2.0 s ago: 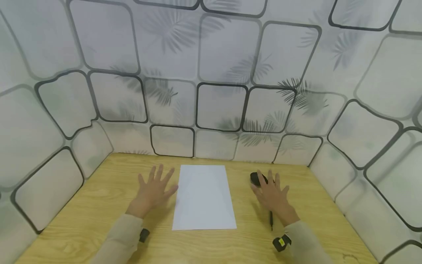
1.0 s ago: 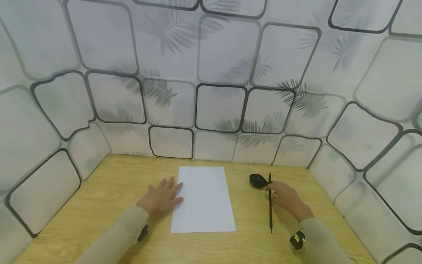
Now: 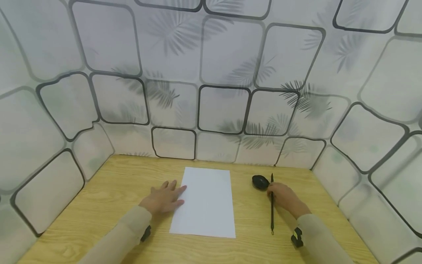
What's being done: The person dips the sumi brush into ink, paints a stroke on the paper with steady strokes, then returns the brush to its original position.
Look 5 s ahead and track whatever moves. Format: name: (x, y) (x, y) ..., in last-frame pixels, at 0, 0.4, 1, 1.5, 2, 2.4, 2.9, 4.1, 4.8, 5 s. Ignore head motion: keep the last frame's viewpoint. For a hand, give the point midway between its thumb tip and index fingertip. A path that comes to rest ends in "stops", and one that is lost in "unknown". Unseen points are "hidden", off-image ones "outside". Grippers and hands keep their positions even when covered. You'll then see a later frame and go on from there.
black sumi brush: (272, 202) (271, 196) (284, 160) (287, 157) (281, 161) (279, 159) (276, 159) (279, 160) (276, 154) (267, 153)
right hand: (269, 195) (270, 189) (275, 164) (276, 159) (272, 166) (271, 164) (269, 167) (271, 165) (267, 157) (259, 157)

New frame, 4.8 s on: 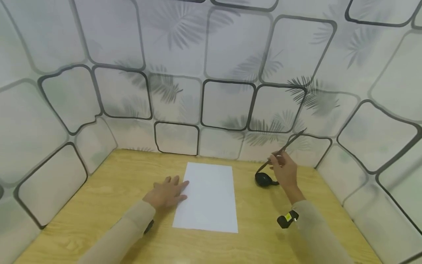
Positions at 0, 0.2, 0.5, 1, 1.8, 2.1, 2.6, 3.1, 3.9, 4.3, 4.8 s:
black sumi brush: (280, 152) (271, 151) (260, 151) (243, 155) (231, 156) (227, 156) (221, 156) (218, 158) (208, 162) stops
right hand: (271, 155) (263, 154) (251, 155) (236, 157) (223, 160) (221, 159) (215, 160) (211, 162) (202, 167) stops

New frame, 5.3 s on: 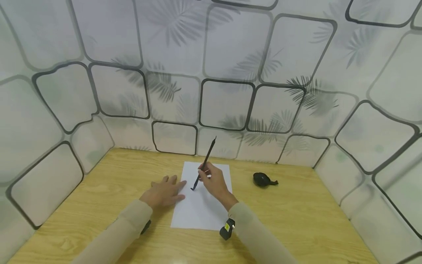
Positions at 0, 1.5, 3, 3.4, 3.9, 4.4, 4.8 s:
black sumi brush: (205, 164) (210, 169) (216, 164) (220, 165) (225, 168) (226, 164) (225, 159)
right hand: (198, 170) (204, 176) (210, 171) (214, 173) (218, 175) (220, 171) (219, 165)

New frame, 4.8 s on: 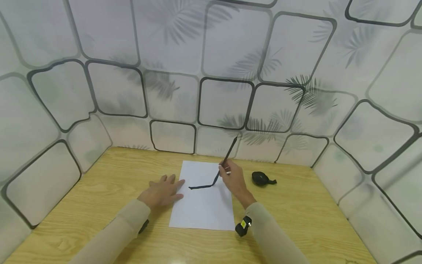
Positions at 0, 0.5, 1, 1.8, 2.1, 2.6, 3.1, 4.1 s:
black sumi brush: (225, 161) (225, 161) (224, 161) (220, 159) (220, 158) (225, 155) (246, 157) (276, 166)
right hand: (219, 167) (219, 167) (219, 167) (216, 166) (215, 165) (219, 160) (239, 162) (271, 167)

